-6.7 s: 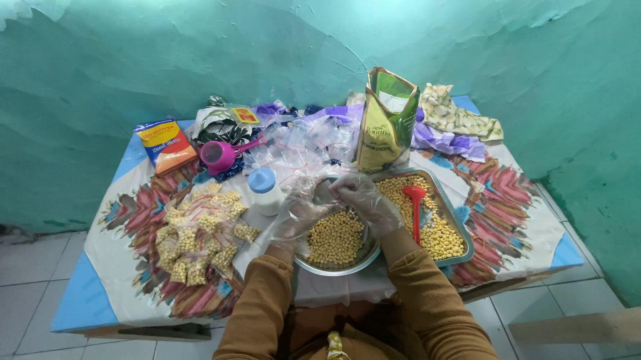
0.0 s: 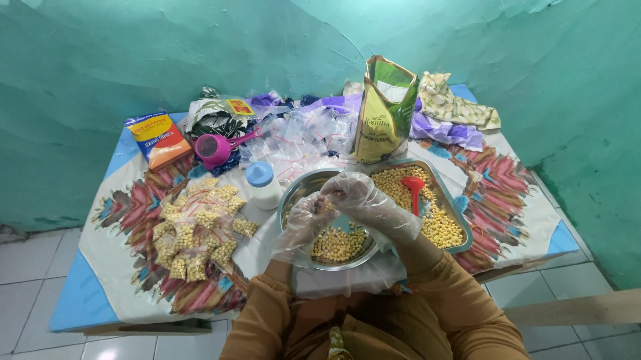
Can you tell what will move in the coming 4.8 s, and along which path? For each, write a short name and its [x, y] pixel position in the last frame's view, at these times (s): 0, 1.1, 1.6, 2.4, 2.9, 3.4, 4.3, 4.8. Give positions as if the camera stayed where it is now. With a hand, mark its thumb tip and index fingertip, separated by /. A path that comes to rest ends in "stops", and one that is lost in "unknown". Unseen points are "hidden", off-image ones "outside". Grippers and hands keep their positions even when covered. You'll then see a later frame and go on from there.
small clear zip bag: [324, 206] [309, 203] [322, 205] [324, 198] [317, 189] [302, 189] [323, 201] [321, 198]
left hand: [307, 190]/[320, 194] [326, 195]/[317, 202] [326, 211]/[324, 210] [328, 196]/[325, 191] [333, 188]/[327, 181] [326, 190]/[313, 185] [337, 206]/[336, 205] [337, 205]/[332, 204]
right hand: [331, 198]/[322, 195] [343, 217]/[341, 216] [328, 197]/[321, 190] [324, 190]/[321, 187] [328, 185]/[323, 189] [320, 247]/[317, 233] [323, 198]/[319, 189] [326, 195]/[319, 184]

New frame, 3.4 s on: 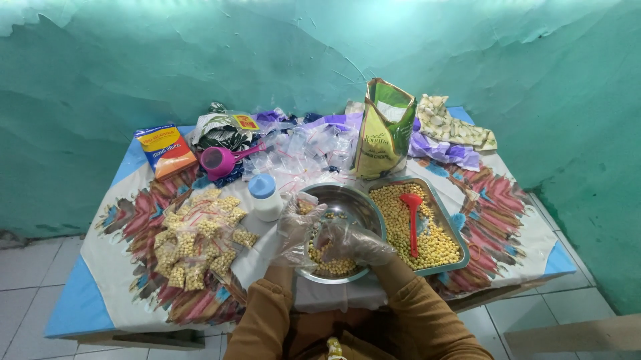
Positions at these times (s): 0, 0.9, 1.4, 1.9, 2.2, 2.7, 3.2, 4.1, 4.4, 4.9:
small clear zip bag: [306, 205] [326, 218] [324, 215] [324, 207] [326, 205] [327, 206] [325, 210] [325, 214] stops
left hand: [329, 206]/[317, 201] [340, 223]/[339, 222] [340, 222]/[334, 221] [336, 217]/[331, 201] [328, 206]/[328, 199] [331, 205]/[327, 202] [334, 210]/[329, 205] [334, 209]/[332, 206] [333, 212]/[333, 209] [328, 212]/[329, 210]
right hand: [322, 264]/[319, 250] [326, 215]/[323, 206] [329, 212]/[323, 201] [328, 210]/[326, 205] [336, 204]/[331, 200] [336, 202]/[332, 198] [323, 209]/[323, 204] [327, 208]/[329, 206] stops

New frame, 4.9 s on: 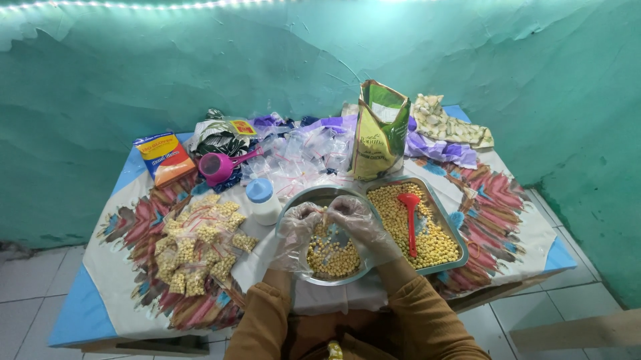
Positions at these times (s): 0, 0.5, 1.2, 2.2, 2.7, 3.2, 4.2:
small clear zip bag: [322, 221] [322, 220] [321, 220] [322, 218] [273, 215] [209, 216] [198, 198]
left hand: [324, 217]/[325, 214] [326, 211]/[327, 210] [324, 216]/[325, 215] [320, 205]/[325, 209] [267, 202]/[282, 210] [198, 202]/[205, 210] [200, 189]/[190, 179]
right hand: [323, 215]/[326, 213] [320, 213]/[320, 203] [320, 220]/[319, 204] [325, 207]/[321, 205] [270, 207]/[276, 205] [208, 203]/[216, 205] [209, 192]/[195, 184]

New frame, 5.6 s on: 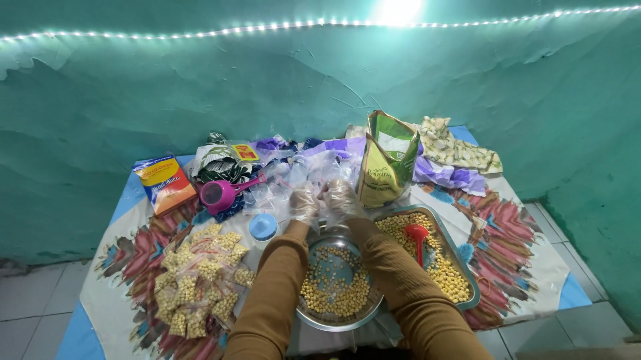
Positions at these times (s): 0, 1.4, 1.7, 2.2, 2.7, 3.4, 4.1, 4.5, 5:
small clear zip bag: [322, 192] [326, 236] [323, 240] [320, 235] [324, 229] [300, 227] [306, 225] [312, 229] [323, 236]
left hand: [321, 197]/[312, 189] [330, 246]/[326, 222] [341, 243]/[334, 227] [330, 232]/[318, 214] [329, 233]/[319, 211] [308, 221]/[302, 211] [321, 232]/[308, 218] [327, 236]/[316, 218] [338, 249]/[330, 229]
right hand: [317, 202]/[322, 200] [330, 243]/[320, 228] [321, 242]/[317, 231] [324, 236]/[319, 232] [332, 244]/[316, 230] [310, 283]/[313, 253] [331, 297]/[334, 257] [340, 281]/[332, 273] [333, 239]/[325, 233]

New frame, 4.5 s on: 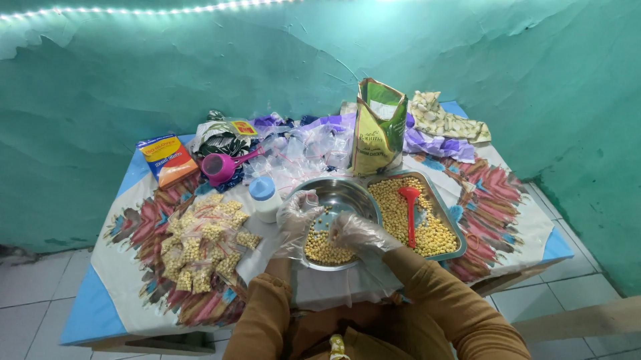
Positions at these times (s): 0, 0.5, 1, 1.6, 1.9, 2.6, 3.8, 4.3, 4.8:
small clear zip bag: [309, 201] [320, 207] [321, 207] [307, 201] [310, 201] [322, 209] [298, 199] [309, 202] [324, 209]
left hand: [323, 207]/[312, 191] [333, 217]/[326, 200] [333, 216]/[325, 201] [321, 200]/[315, 196] [320, 201]/[314, 194] [335, 215]/[329, 210] [303, 188]/[304, 189] [323, 202]/[314, 192] [344, 214]/[333, 205]
right hand: [336, 247]/[329, 241] [328, 205]/[321, 201] [330, 203]/[317, 200] [308, 260]/[316, 236] [333, 252]/[326, 245] [329, 203]/[319, 202] [314, 250]/[301, 239] [331, 234]/[327, 232] [328, 204]/[318, 199]

